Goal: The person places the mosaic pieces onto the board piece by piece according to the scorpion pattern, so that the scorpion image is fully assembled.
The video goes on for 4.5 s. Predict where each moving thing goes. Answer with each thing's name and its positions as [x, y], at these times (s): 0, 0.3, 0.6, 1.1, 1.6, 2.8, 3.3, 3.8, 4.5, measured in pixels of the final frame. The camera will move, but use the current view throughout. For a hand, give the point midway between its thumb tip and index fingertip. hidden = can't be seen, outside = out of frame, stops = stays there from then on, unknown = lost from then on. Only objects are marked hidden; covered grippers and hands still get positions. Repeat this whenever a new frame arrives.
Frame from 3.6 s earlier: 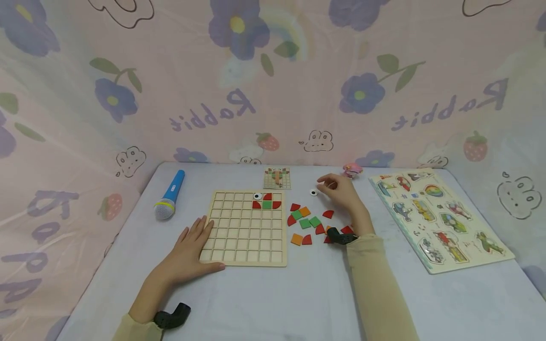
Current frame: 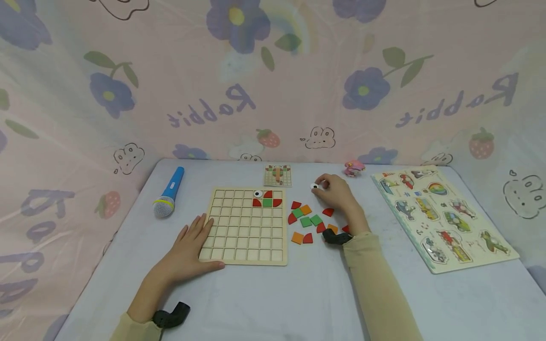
white eye mosaic piece: [315, 187] [314, 185] [292, 181] [243, 190] [239, 192] stops
right hand: [318, 187] [317, 186] [294, 184] [244, 191] [239, 193] [253, 178] [296, 188] [313, 193] [331, 202]

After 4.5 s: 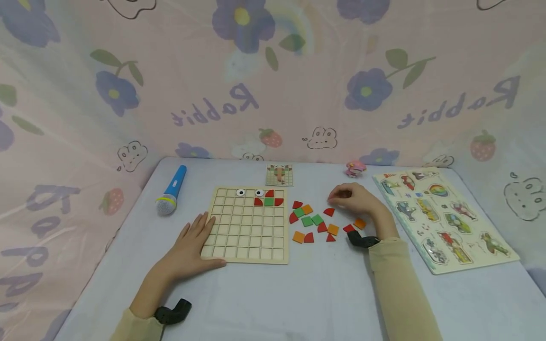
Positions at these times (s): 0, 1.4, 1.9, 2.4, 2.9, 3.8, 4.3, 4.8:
red quarter-circle mosaic piece: [329, 212] [324, 216] [323, 214] [324, 203] [324, 200] [317, 190] [268, 194] [242, 200]
right hand: [333, 202] [329, 218] [323, 216] [325, 207] [327, 203] [318, 193] [269, 196] [243, 202]

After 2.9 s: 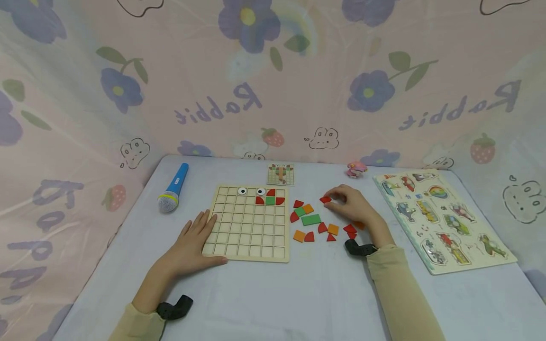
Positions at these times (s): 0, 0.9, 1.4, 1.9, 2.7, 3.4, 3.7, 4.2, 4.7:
red quarter-circle mosaic piece: [325, 200] [318, 190] [270, 193] [244, 199] stops
right hand: [328, 202] [319, 193] [271, 195] [244, 201] [243, 200] [241, 200] [241, 201] [252, 191] [312, 192]

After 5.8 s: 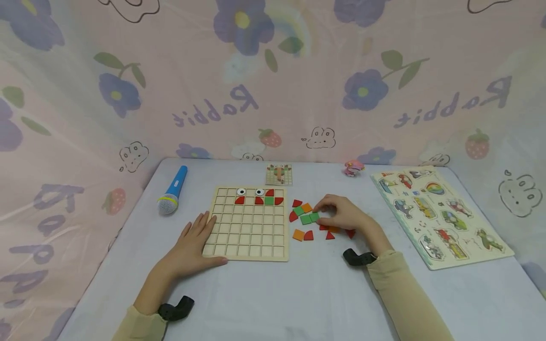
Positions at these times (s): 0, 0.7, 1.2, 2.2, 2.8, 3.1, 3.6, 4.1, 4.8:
green square mosaic piece: [314, 217] [314, 213] [304, 197] [232, 194] [229, 200] stops
right hand: [318, 218] [318, 215] [306, 199] [233, 195] [230, 200] [231, 200] [245, 188] [296, 196] [297, 204]

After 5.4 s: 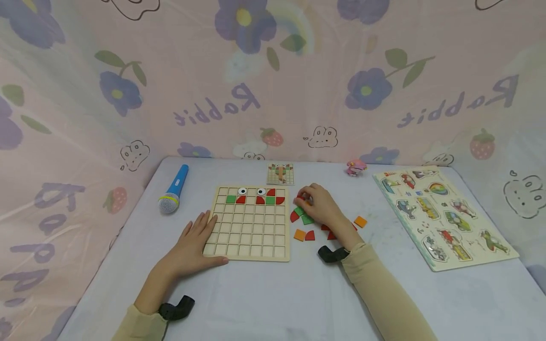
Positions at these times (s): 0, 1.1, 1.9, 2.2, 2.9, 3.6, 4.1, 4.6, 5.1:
red quarter-circle mosaic piece: [303, 196] [297, 189] [237, 182] [233, 185] [232, 191] stops
right hand: [299, 200] [296, 190] [233, 184] [228, 186] [232, 190] [231, 191] [231, 191] [251, 186] [316, 193]

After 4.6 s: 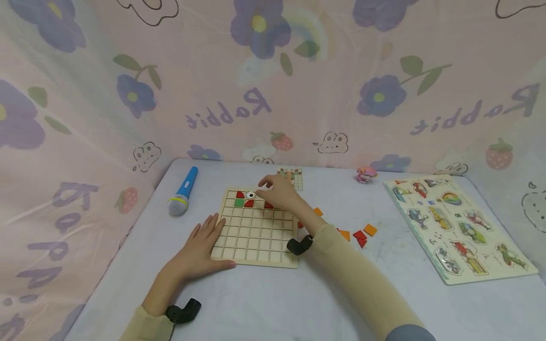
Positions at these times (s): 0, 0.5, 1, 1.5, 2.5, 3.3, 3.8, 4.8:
red quarter-circle mosaic piece: [334, 232] [334, 232] [334, 232] [336, 226] [336, 217] [296, 200] [238, 198] [229, 200]
right hand: [260, 190] [325, 198] [335, 230] [340, 227] [342, 220] [300, 205] [241, 202] [232, 200]

